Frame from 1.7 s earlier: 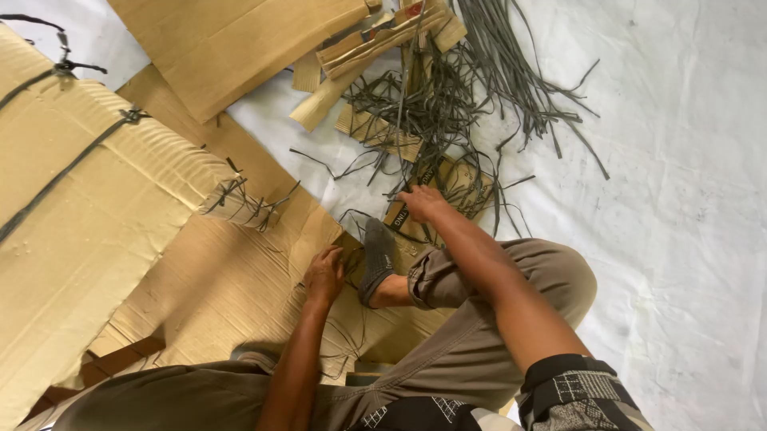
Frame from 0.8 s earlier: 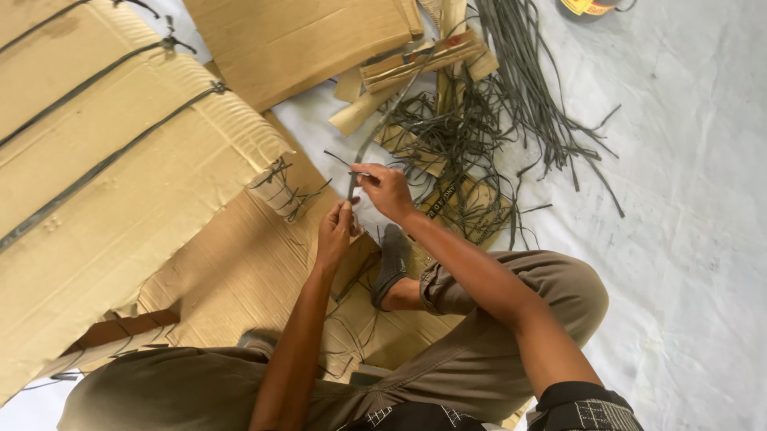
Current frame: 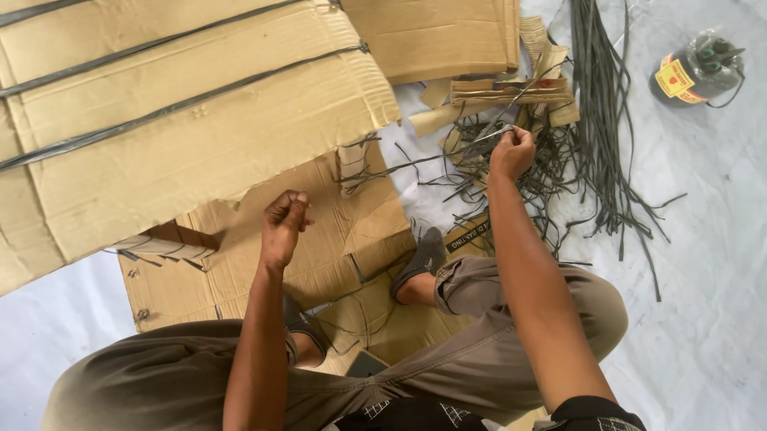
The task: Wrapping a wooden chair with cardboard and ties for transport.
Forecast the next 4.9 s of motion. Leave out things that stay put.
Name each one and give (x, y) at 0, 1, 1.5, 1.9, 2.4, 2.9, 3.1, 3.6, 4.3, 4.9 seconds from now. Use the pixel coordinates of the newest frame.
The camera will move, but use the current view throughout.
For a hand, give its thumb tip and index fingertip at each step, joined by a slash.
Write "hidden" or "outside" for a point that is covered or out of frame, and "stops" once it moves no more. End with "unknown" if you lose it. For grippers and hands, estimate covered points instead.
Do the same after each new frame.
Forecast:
dark grey plastic tie strap: (407, 164) (432, 111) (351, 238) (331, 246) (312, 214) (281, 251) (260, 255) (242, 254) (223, 223) (235, 267)
left hand: (302, 193)/(311, 205) (284, 227)/(264, 215) (302, 197)/(318, 199) (309, 200)/(322, 207) (317, 226)/(327, 231) (67, 249)/(75, 249) (44, 231)/(50, 229) (19, 240)/(36, 235) (133, 264)/(162, 262) (344, 255)/(351, 270)
right hand: (509, 130)/(510, 128) (454, 124)/(453, 130) (388, 250)/(387, 247) (329, 195)/(331, 188) (279, 172)/(273, 175) (193, 203)/(189, 204) (153, 203)/(154, 208) (157, 202)/(155, 199) (255, 235)/(273, 228) (321, 190)/(332, 200)

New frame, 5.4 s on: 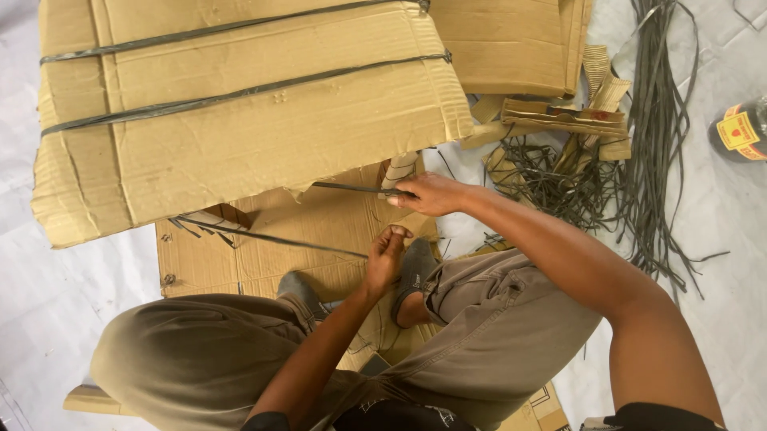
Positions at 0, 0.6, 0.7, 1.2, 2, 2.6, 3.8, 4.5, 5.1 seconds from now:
dark grey plastic tie strap: (288, 242) (287, 224) (280, 223) (279, 238) (298, 253) (152, 315) outside outside outside
left hand: (400, 232)/(412, 236) (362, 186)/(378, 195) (340, 185)/(350, 187) (332, 174)/(331, 168) (316, 196)/(313, 183) (115, 253)/(108, 250) outside outside outside
right hand: (398, 200)/(414, 206) (389, 194)/(391, 195) (401, 189)/(406, 189) (422, 152)/(423, 151) (454, 93)/(481, 64) (468, 73)/(472, 67) (493, 28)/(493, 24) outside outside

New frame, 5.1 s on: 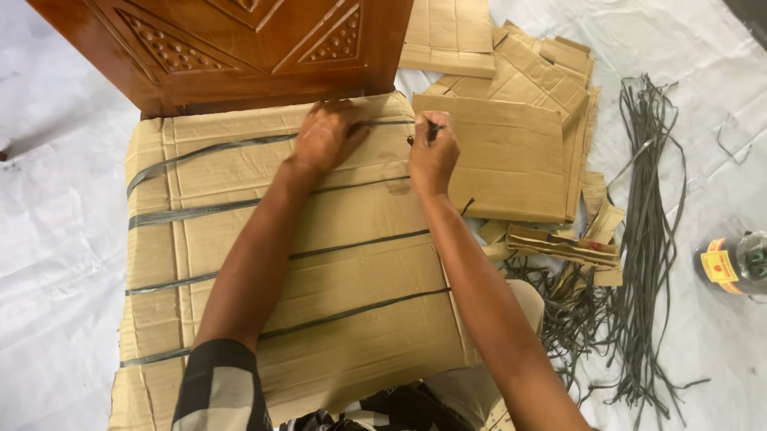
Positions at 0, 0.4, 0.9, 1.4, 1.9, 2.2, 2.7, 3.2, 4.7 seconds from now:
dark grey plastic tie strap: (246, 142) (277, 131) (273, 140) (297, 141) (268, 141) (265, 148) (268, 149) stops
left hand: (366, 128)/(365, 124) (168, 152)/(160, 143) (129, 156)/(130, 155) (245, 152)/(240, 129) (402, 114)/(401, 112) (404, 114)/(405, 112) (391, 124)/(390, 123) (410, 120)/(406, 125) (407, 135)/(416, 93)
right hand: (419, 118)/(419, 118) (451, 120)/(449, 119) (461, 122)/(456, 124) (476, 116)/(472, 120) (458, 107)/(481, 102) (447, 89)/(447, 85) (385, 85)/(384, 97) (410, 81)/(405, 74) (424, 120)/(421, 127)

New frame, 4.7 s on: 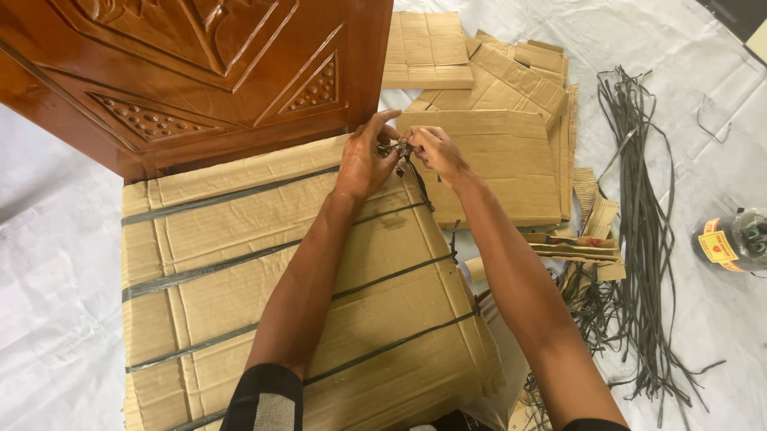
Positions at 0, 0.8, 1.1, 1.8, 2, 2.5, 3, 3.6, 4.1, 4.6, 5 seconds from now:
left hand: (396, 155)/(400, 113) (385, 127)/(388, 147) (383, 129)/(385, 147) (385, 153)/(386, 147) (388, 149)/(387, 144) (391, 149)/(386, 146) (393, 148)/(388, 146) (394, 149)/(393, 147) stops
right hand: (411, 137)/(409, 144) (392, 142)/(394, 139) (383, 148)/(386, 143) (385, 147)/(388, 143) (388, 145)/(392, 141) (396, 136)/(405, 155) (417, 147)/(405, 140) (419, 183)/(408, 135) (400, 154)/(399, 150) (409, 151)/(407, 149) (405, 149)/(403, 147)

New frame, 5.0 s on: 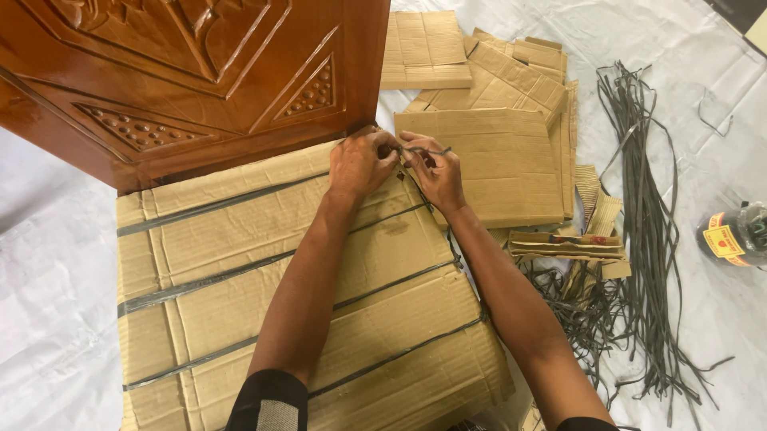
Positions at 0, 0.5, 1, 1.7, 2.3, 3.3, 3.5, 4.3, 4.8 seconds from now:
left hand: (396, 156)/(398, 151) (395, 156)/(395, 151) (393, 157)/(393, 152) (391, 156)/(392, 151) (391, 156)/(394, 150) (383, 152)/(382, 148) (381, 151)/(380, 148) (396, 139)/(389, 162) (409, 138)/(398, 146)
right hand: (406, 149)/(404, 148) (406, 144)/(403, 143) (405, 147)/(402, 148) (403, 153)/(399, 147) (406, 147)/(406, 154) (406, 156)/(401, 158) (407, 160)/(403, 160) (426, 178)/(420, 170) (451, 241)/(459, 214)

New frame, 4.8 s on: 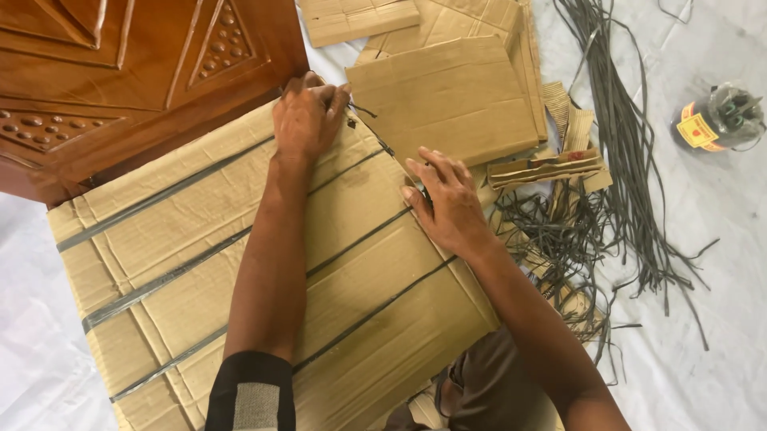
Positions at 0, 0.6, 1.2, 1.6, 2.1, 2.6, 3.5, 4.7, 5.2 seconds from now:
left hand: (345, 90)/(339, 102) (347, 85)/(345, 65) (380, 388)/(371, 344) (366, 378)/(364, 351) (350, 374)/(356, 348) (356, 375)/(348, 355) (366, 354)/(358, 339) (489, 291)/(491, 286) (489, 283)/(494, 271)
right hand: (406, 192)/(410, 162) (414, 179)/(416, 157) (436, 354)/(416, 304) (427, 333)/(411, 308) (421, 314)/(407, 306) (411, 315)/(397, 310) (412, 327)/(400, 305) (584, 281)/(572, 254) (595, 267)/(585, 250)

